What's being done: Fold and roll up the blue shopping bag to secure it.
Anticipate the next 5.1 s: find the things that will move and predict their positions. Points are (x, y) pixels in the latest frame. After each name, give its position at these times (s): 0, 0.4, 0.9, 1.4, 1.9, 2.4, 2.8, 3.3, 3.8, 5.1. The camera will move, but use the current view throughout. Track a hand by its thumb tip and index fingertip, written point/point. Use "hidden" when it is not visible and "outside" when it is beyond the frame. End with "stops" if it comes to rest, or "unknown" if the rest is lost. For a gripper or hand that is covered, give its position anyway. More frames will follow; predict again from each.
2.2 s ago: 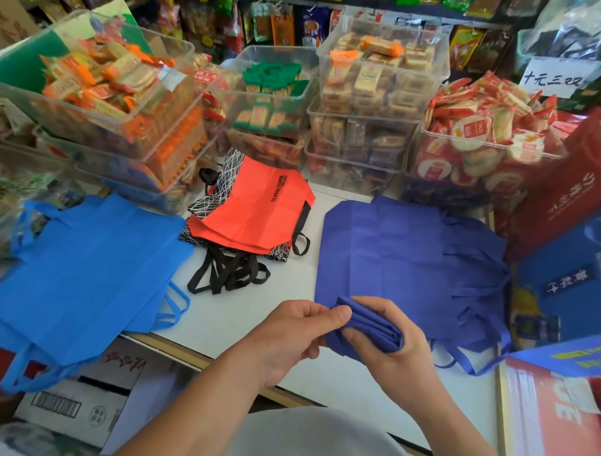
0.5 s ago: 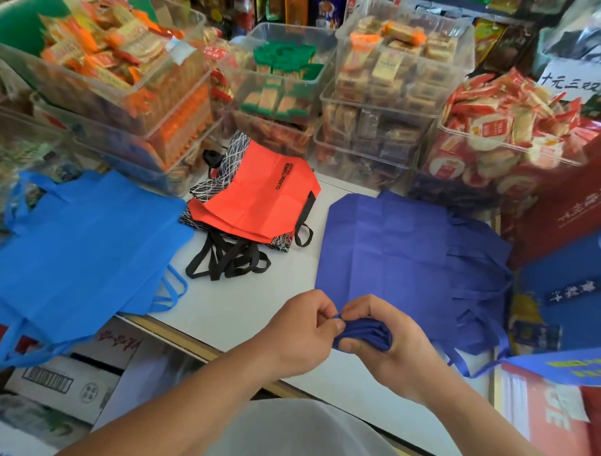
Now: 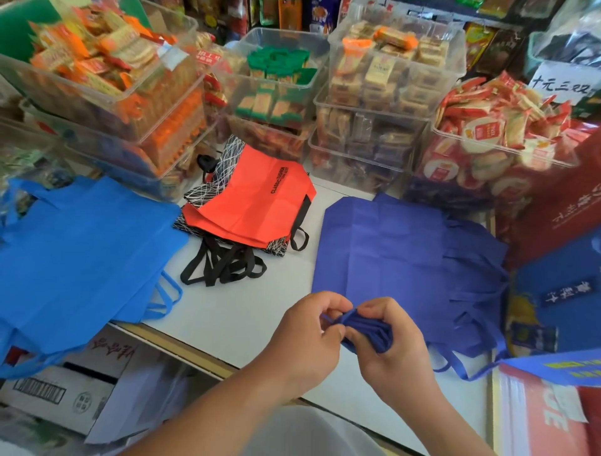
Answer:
dark blue shopping bag: (362, 331) (350, 340) (313, 311) (346, 319) (500, 367) (590, 423) outside (584, 439) (591, 433) (540, 416)
left hand: (337, 325)/(352, 305) (323, 331)/(340, 318) (305, 300)/(316, 290) (331, 298)/(342, 295) (455, 339)/(472, 339) (520, 389)/(520, 390) (531, 422)/(523, 396) (523, 429)/(520, 428) (518, 412)/(511, 391) (478, 412)/(484, 398)
right hand: (346, 332)/(360, 320) (338, 343)/(344, 333) (319, 321)/(333, 300) (348, 325)/(355, 303) (458, 356)/(459, 355) (550, 381)/(547, 378) (554, 409)/(537, 401) (521, 423)/(529, 413) (535, 414)/(529, 388) (521, 412)/(512, 376)

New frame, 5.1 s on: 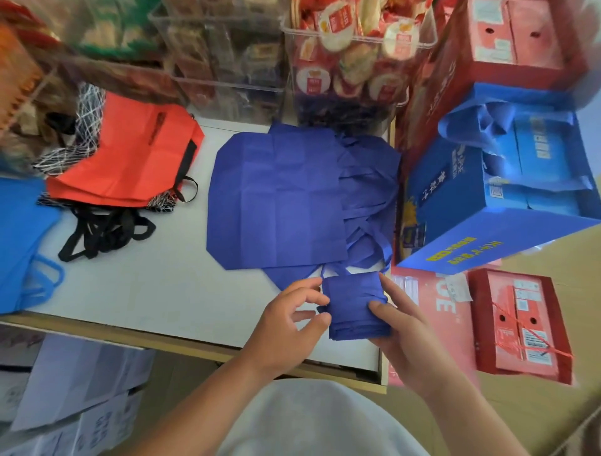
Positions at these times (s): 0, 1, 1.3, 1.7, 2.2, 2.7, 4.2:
dark blue shopping bag: (356, 306) (367, 317) (377, 324) (356, 344) (339, 338) stops
dark blue shopping bag: (282, 201) (282, 201) (282, 201) (282, 201) (282, 201) (282, 201) (259, 240)
left hand: (326, 315)/(329, 301) (345, 310)/(344, 309) (378, 355)/(373, 311) (337, 332)/(338, 337) (291, 329)/(294, 327) (217, 246)/(206, 241) (249, 263)/(257, 264)
right hand: (367, 306)/(369, 276) (369, 326)/(380, 282) (376, 317)/(372, 297) (369, 329)/(370, 329) (331, 331)/(341, 319) (295, 271)/(300, 269) (290, 264)/(298, 258)

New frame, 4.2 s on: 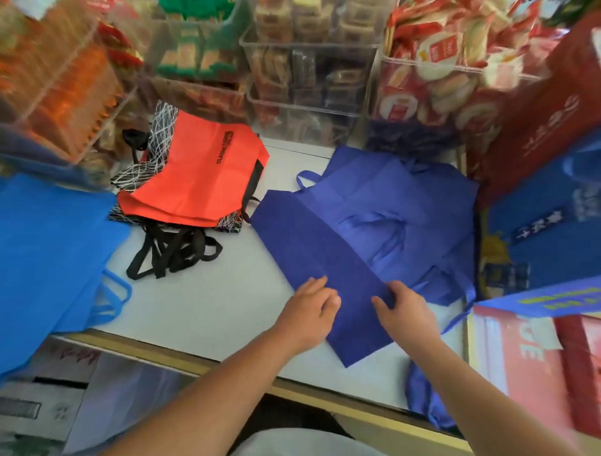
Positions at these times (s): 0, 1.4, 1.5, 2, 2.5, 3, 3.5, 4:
dark blue shopping bag: (329, 268) (276, 308) (278, 309) (286, 307) (292, 289) (283, 253) (263, 264) (257, 302)
left hand: (334, 297)/(336, 297) (227, 310)/(220, 315) (227, 304)/(216, 308) (237, 315)/(252, 289) (230, 318)/(246, 302) (261, 334)/(252, 297) (229, 324)/(242, 301) (249, 308)/(253, 277)
right hand: (375, 301)/(383, 294) (305, 324)/(316, 325) (321, 312)/(332, 318) (331, 290)/(351, 286) (340, 250)/(345, 252) (268, 285)/(281, 265) (274, 310)/(266, 275) (266, 300)/(269, 323)

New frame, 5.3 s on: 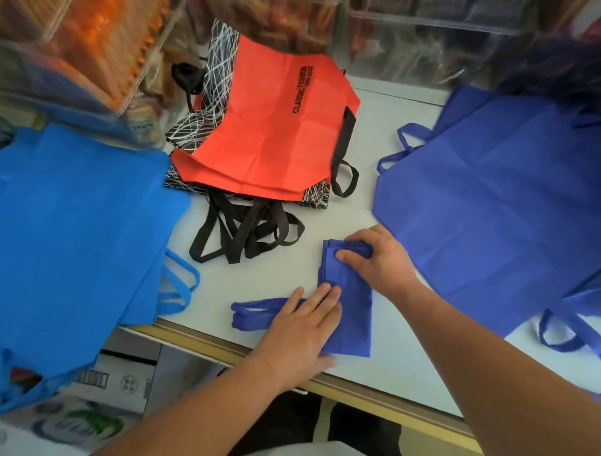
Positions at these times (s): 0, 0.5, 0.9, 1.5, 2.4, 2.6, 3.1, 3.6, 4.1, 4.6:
dark blue shopping bag: (346, 299) (351, 300) (353, 299) (347, 299) (352, 290) (349, 289) stops
left hand: (338, 355)/(340, 303) (358, 288)/(333, 282) (343, 305)/(344, 274) (340, 326)/(341, 281) (292, 272)/(286, 288) (290, 279)/(285, 296) (298, 301)/(297, 297) (312, 317)/(297, 313) (294, 277)/(288, 294) (306, 281)/(298, 300)
right hand: (338, 251)/(345, 241) (369, 259)/(350, 266) (361, 276)/(354, 271) (356, 290)/(354, 267) (320, 297)/(346, 257) (328, 287)/(344, 265) (330, 282)/(340, 262) (329, 283)/(335, 256) (312, 298)/(335, 262) (334, 291)/(332, 266)

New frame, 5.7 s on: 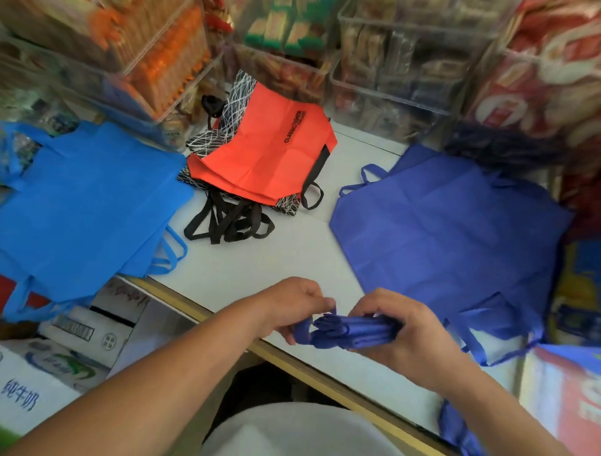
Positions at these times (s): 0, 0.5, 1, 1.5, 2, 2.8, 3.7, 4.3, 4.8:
dark blue shopping bag: (355, 332) (422, 364) (427, 404) (456, 397) (478, 450) (467, 414) (479, 418) stops
left hand: (335, 300)/(324, 313) (421, 336)/(405, 316) (405, 359)/(407, 331) (403, 340)/(408, 347) (415, 373)/(407, 380) (420, 361)/(407, 358) (429, 360)/(430, 364) (435, 364)/(437, 365) (431, 352)/(436, 365)
right hand: (347, 347)/(355, 325) (388, 359)/(401, 333) (385, 399)/(410, 374) (419, 378)/(442, 367) (428, 422)/(453, 413) (433, 385)/(444, 366) (442, 391)/(458, 385) (438, 390)/(465, 389) (439, 386)/(449, 382)

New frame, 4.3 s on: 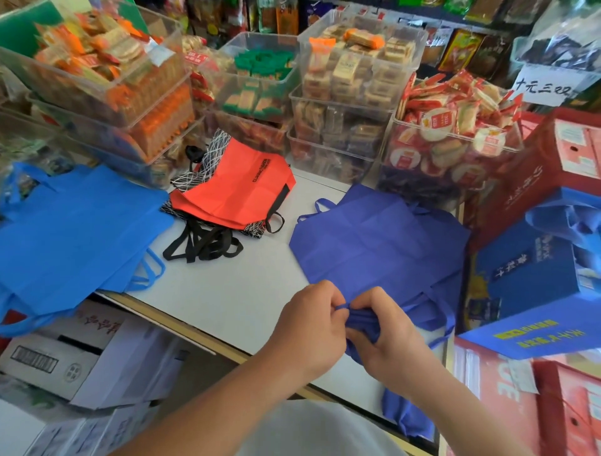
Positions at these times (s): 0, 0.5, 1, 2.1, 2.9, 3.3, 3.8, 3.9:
dark blue shopping bag: (362, 329) (366, 335) (370, 331) (363, 367) (371, 390) (367, 383) stops
left hand: (341, 307)/(342, 309) (342, 305)/(344, 312) (350, 317)/(355, 310) (357, 364)/(351, 354) (352, 352)/(340, 351) (348, 336)/(346, 309) (351, 306)/(345, 312) (353, 299)/(345, 306)
right hand: (347, 330)/(357, 318) (351, 331)/(352, 322) (382, 308)/(381, 306) (389, 373)/(385, 372) (397, 384)/(404, 374) (372, 318)/(375, 313) (371, 321)/(375, 303) (368, 316)/(370, 295)

